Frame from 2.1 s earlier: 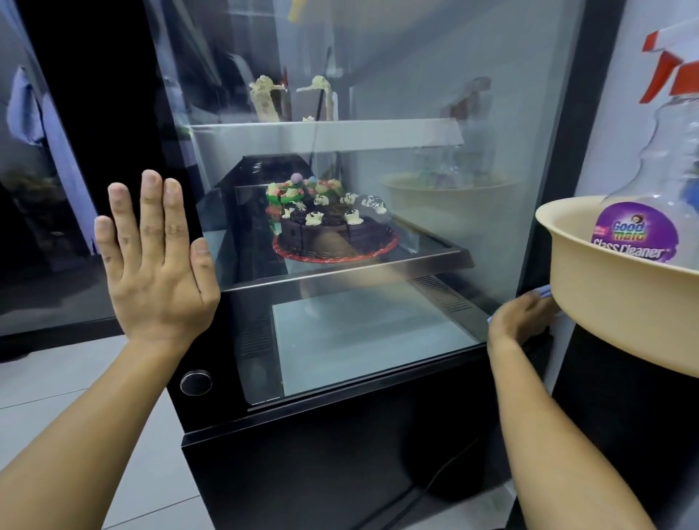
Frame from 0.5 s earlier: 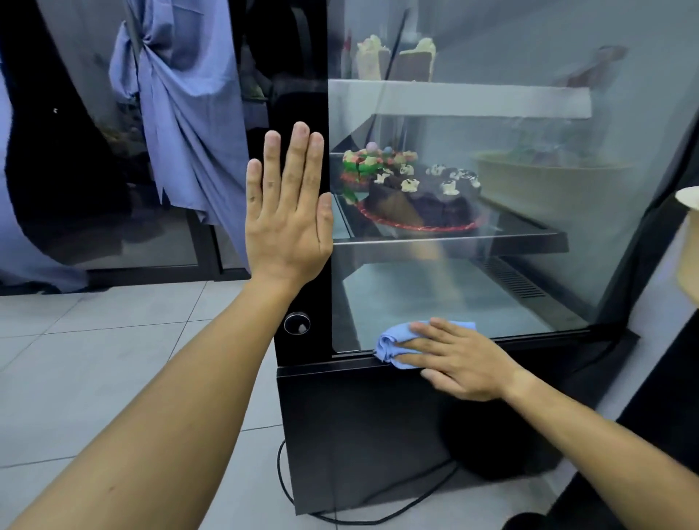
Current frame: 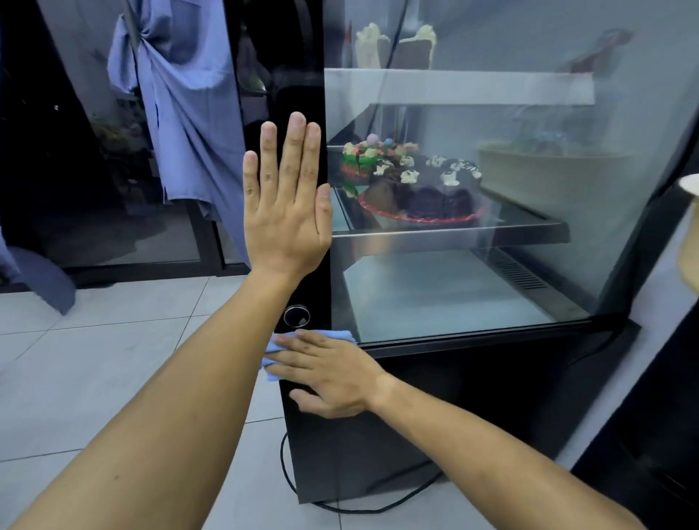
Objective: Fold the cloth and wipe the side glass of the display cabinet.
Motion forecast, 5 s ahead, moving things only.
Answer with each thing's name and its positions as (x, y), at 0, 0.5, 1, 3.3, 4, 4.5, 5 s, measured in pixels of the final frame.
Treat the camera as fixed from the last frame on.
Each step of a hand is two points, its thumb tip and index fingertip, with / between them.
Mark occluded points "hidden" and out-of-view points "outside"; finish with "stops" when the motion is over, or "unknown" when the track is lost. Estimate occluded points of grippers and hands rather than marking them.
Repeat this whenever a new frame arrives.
light blue cloth: (300, 350) (472, 338) (295, 354) (609, 192) (488, 86) outside outside
left hand: (316, 181)/(301, 128) (315, 182)/(298, 128) (315, 182)/(299, 128) (315, 183)/(297, 127) (345, 166)/(339, 85) outside outside
right hand: (298, 384)/(274, 352) (474, 371)/(448, 338) (304, 385)/(272, 362) (579, 191)/(615, 171) (465, 131)/(492, 77) outside outside

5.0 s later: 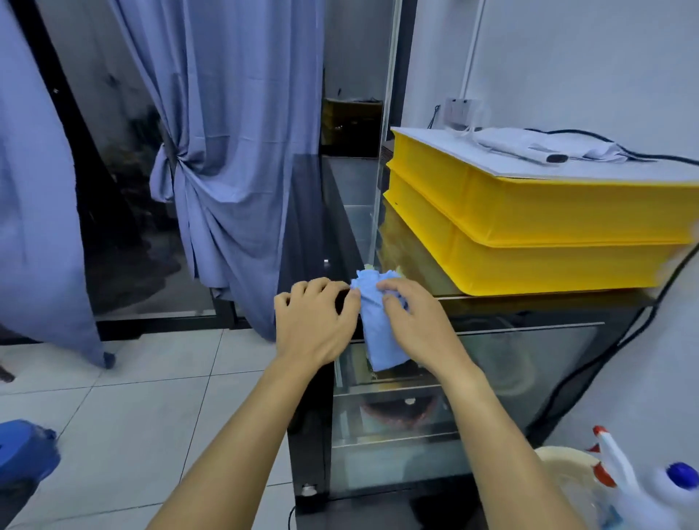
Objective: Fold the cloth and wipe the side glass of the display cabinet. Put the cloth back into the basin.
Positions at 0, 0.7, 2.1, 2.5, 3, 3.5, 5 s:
light blue cloth: (379, 319) (394, 318) outside (668, 472) outside outside outside
left hand: (353, 289)/(350, 290) (398, 292)/(400, 289) (620, 228)/(637, 228) (581, 373)/(595, 378) outside (541, 519)/(549, 497) outside
right hand: (390, 297)/(378, 283) (403, 301)/(386, 268) outside outside outside outside outside

